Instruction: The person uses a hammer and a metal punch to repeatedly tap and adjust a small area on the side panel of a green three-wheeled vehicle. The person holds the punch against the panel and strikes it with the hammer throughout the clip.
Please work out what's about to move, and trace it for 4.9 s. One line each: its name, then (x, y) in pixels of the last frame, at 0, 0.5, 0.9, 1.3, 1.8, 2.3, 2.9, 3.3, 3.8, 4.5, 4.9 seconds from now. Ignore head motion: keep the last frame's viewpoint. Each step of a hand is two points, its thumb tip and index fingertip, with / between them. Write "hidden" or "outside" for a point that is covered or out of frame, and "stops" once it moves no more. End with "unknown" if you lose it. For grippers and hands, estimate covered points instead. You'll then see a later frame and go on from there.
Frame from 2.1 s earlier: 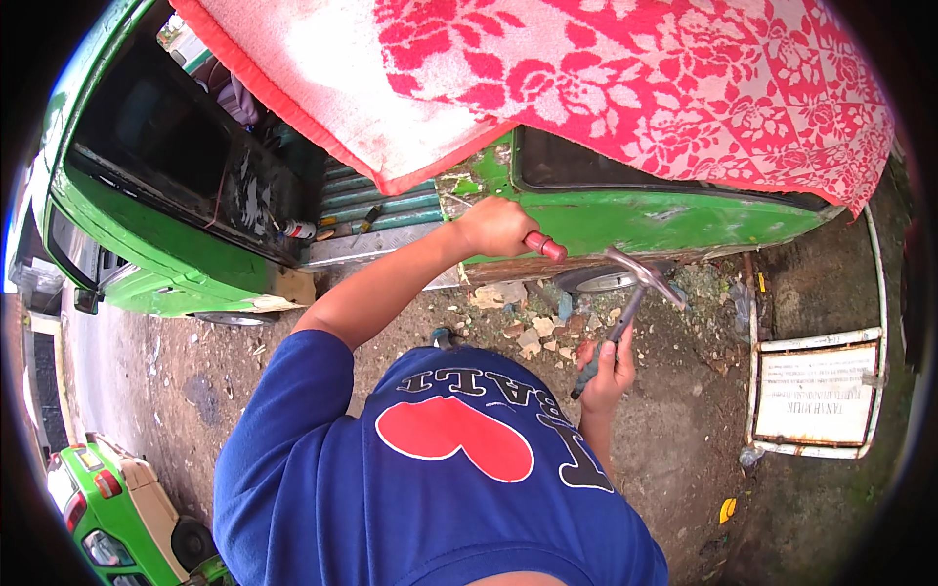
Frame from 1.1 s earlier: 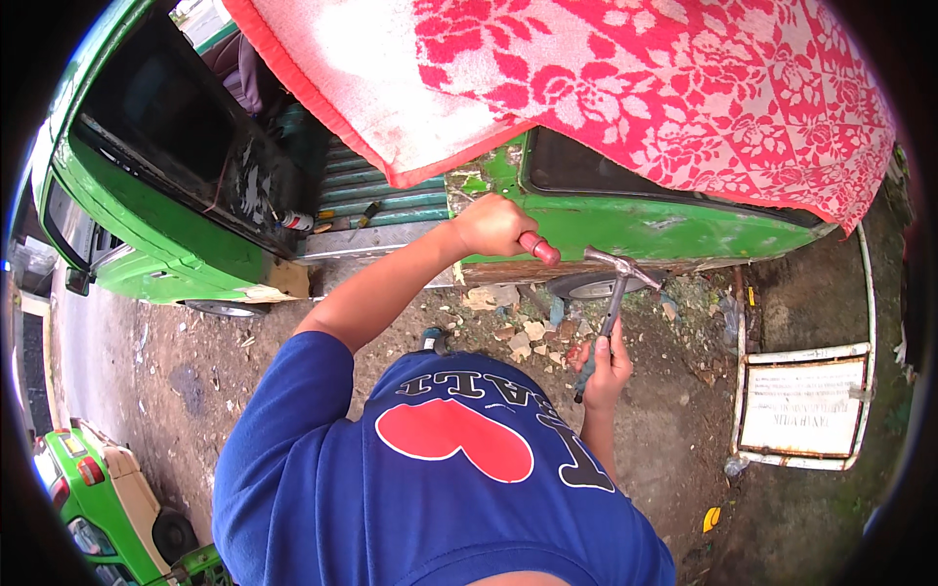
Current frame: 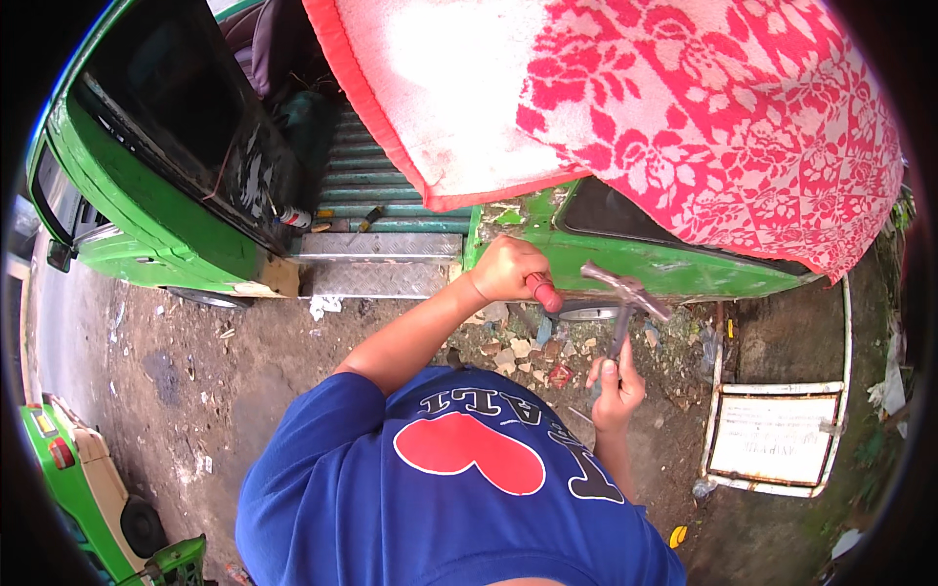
metal hammer with grey grip: (620, 328) (620, 322) (616, 327) (601, 337) (579, 370) (597, 364) (610, 370) (603, 352) (593, 352) (595, 376) (578, 342)
red-handled metal punch: (541, 289) (520, 296) (504, 296) (498, 307) (519, 281) (536, 279) (535, 285) (529, 282) (533, 283) (541, 271) (544, 250)
left hand: (544, 284)/(537, 278) (533, 272)/(512, 275) (523, 272)/(499, 274) (519, 282)/(498, 283) (536, 254)/(510, 262) (551, 263)/(526, 268) (550, 274)/(529, 275) (545, 269)/(520, 270) (547, 270)/(523, 271) (545, 268)/(537, 259) (540, 257)/(537, 252)
right hand: (607, 361)/(620, 329) (609, 353)/(619, 322) (608, 357)/(619, 326) (595, 368)/(603, 337) (572, 389)/(578, 373) (577, 390)/(590, 366) (582, 397)/(609, 371) (583, 381)/(604, 353) (575, 384)/(595, 355) (572, 399)/(601, 370) (572, 385)/(596, 355)

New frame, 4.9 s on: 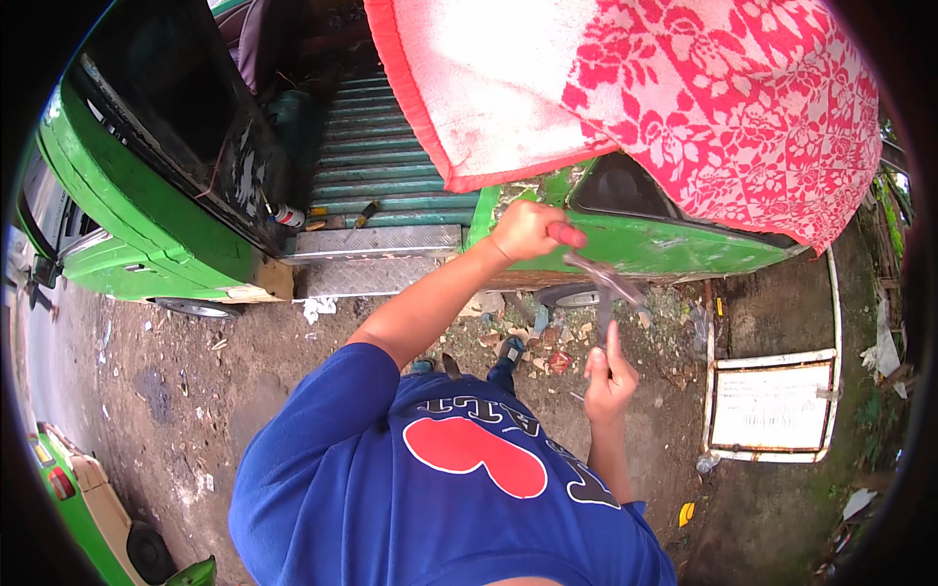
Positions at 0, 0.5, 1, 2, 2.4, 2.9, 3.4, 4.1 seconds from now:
metal hammer with grey grip: (605, 316) (639, 328) (635, 338) (644, 320) (640, 319) (578, 310) (525, 322) (542, 330)
red-handled metal punch: (563, 233) (546, 280) (542, 280) (587, 249) (570, 249) (519, 271) (472, 286) (462, 302)
left hand: (559, 240)/(556, 236) (558, 265)/(538, 267) (556, 261)/(535, 259) (581, 248)/(572, 244) (561, 248)/(560, 244) (516, 274)/(512, 264) (465, 288)/(480, 278) (470, 296)/(486, 286)
right hand: (603, 358)/(623, 327) (601, 347)/(612, 342) (612, 349)/(612, 348) (635, 343)/(655, 317) (622, 338)/(634, 312) (570, 344)/(574, 310) (529, 346)/(535, 332) (536, 343)/(541, 341)

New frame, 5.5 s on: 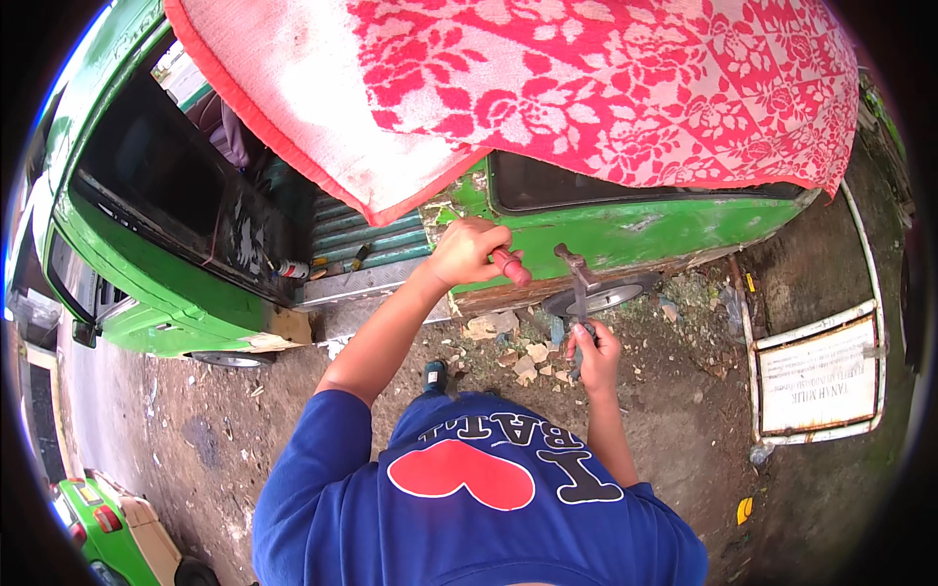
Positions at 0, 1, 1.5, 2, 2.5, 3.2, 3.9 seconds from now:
metal hammer with grey grip: (580, 303) (618, 259) (598, 265) (576, 261) (580, 269) (587, 289) (564, 313)
red-handled metal punch: (507, 264) (521, 205) (515, 238) (492, 191) (501, 259) (488, 263) (499, 246)
left hand: (518, 256)/(496, 249) (519, 205)/(510, 203) (523, 223)/(498, 231) (500, 186)/(483, 198) (509, 244)/(491, 252) (504, 239)/(475, 248) (507, 220)/(485, 235)
right hand: (576, 327)/(573, 323) (608, 297)/(617, 258) (593, 304)/(601, 267) (578, 300)/(588, 261) (576, 309)/(584, 272) (584, 326)/(594, 290) (575, 352)/(581, 317)

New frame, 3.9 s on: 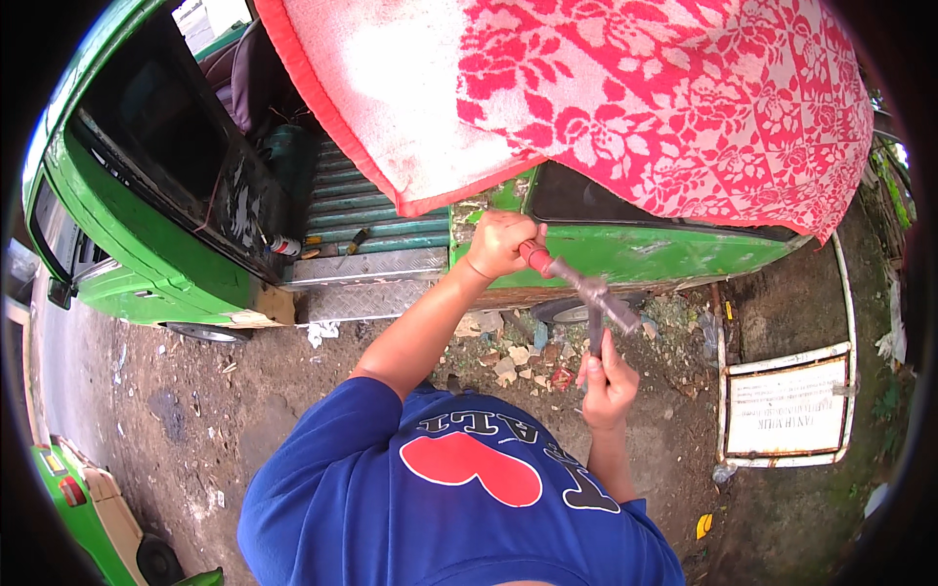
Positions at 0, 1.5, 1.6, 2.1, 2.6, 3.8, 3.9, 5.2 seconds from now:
metal hammer with grey grip: (595, 330) (645, 304) (649, 304) (627, 305) (616, 303) (613, 289) (611, 287) (610, 298)
red-handled metal punch: (535, 256) (530, 231) (528, 247) (465, 247) (433, 207) (461, 230) (466, 235) (439, 206)
left hand: (546, 232)/(524, 244) (543, 215)/(519, 231) (540, 221)/(517, 238) (494, 230)/(482, 236) (464, 210)/(456, 211) (488, 225)/(471, 230) (493, 227)/(474, 234) (467, 189)/(463, 208)
right hand: (599, 367)/(612, 336) (627, 343)/(644, 303) (634, 346)/(652, 305) (619, 344)/(632, 307) (610, 343)/(621, 306) (611, 332)/(622, 291) (609, 332)/(620, 292) (605, 338)/(618, 298)

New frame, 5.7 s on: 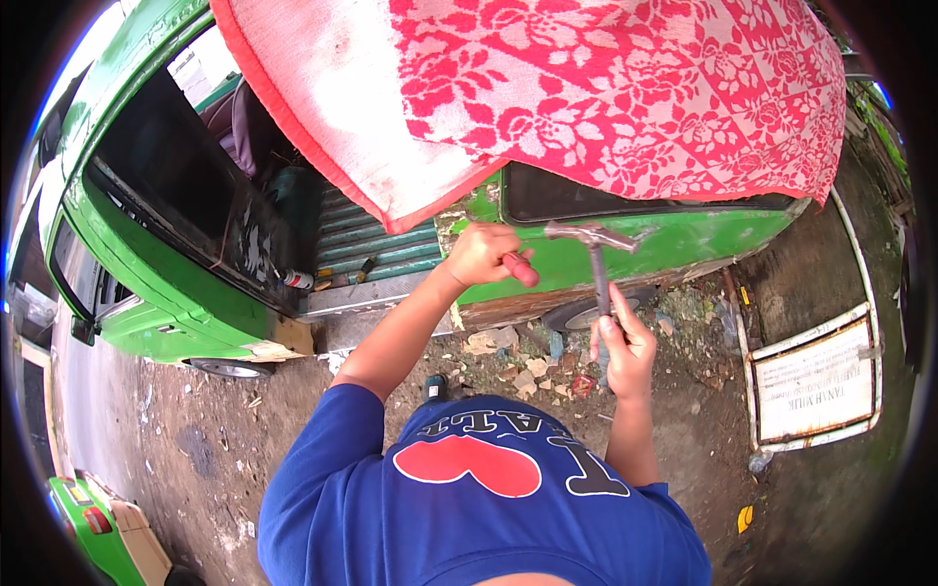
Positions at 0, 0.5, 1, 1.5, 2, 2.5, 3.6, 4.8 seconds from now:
metal hammer with grey grip: (601, 283) (639, 290) (631, 302) (613, 309) (637, 297) (650, 306) (636, 318) (617, 312)
red-handled metal punch: (517, 267) (538, 257) (544, 250) (534, 247) (531, 254) (544, 246) (547, 250) (547, 258)
left hand: (528, 254)/(501, 255) (540, 250)/(521, 248) (537, 245)/(532, 241) (528, 242)/(522, 239) (531, 245)/(525, 242) (538, 242)/(533, 237) (541, 247)/(530, 243) (537, 251)/(526, 246)
right hand: (602, 321)/(607, 286) (636, 326)/(644, 294) (629, 337)/(636, 306) (606, 337)/(609, 307) (616, 327)/(622, 302) (627, 337)/(633, 304) (621, 341)/(622, 312) (608, 336)/(607, 313)

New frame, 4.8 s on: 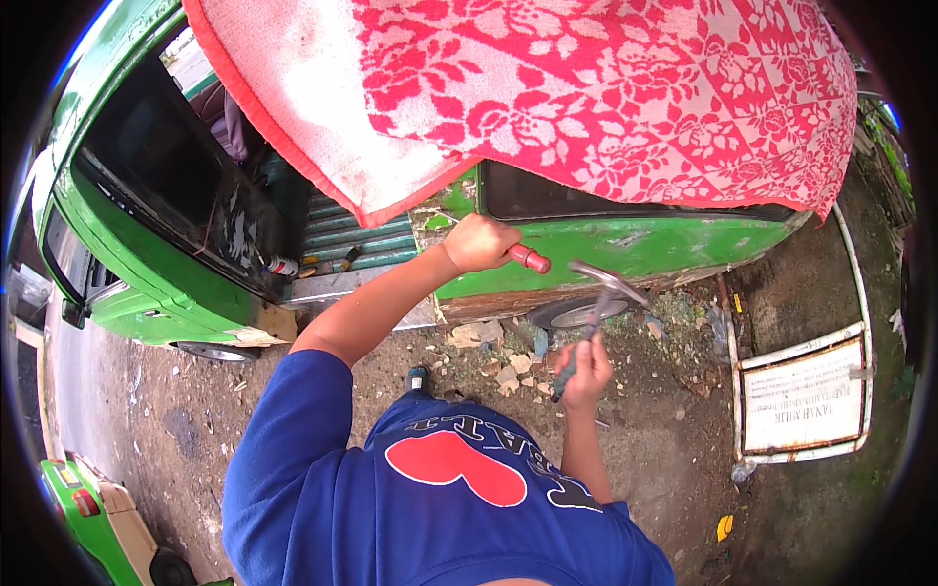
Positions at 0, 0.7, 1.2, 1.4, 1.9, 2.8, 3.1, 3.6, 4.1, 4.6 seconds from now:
metal hammer with grey grip: (595, 318) (579, 302) (605, 299) (598, 298) (611, 320) (582, 309) (568, 291) (581, 315) (560, 337) (532, 350)
red-handled metal punch: (525, 256) (524, 250) (517, 263) (523, 263) (524, 260) (516, 247) (522, 241) (495, 267) (441, 267) (395, 340)
left hand: (514, 249)/(504, 243) (511, 246)/(502, 241) (506, 258)/(495, 252) (510, 258)/(501, 252) (512, 253)/(501, 248) (510, 244)/(502, 237) (508, 240)/(504, 235) (492, 256)/(482, 257) (451, 271)/(457, 253) (414, 342)/(418, 337)
right hand: (583, 342)/(585, 318) (575, 329)/(579, 305) (594, 326)/(596, 302) (586, 327)/(588, 302) (595, 346)/(599, 319) (570, 335)/(576, 307) (557, 324)/(566, 295) (567, 344)/(573, 315) (553, 363)/(554, 338) (528, 375)/(527, 358)

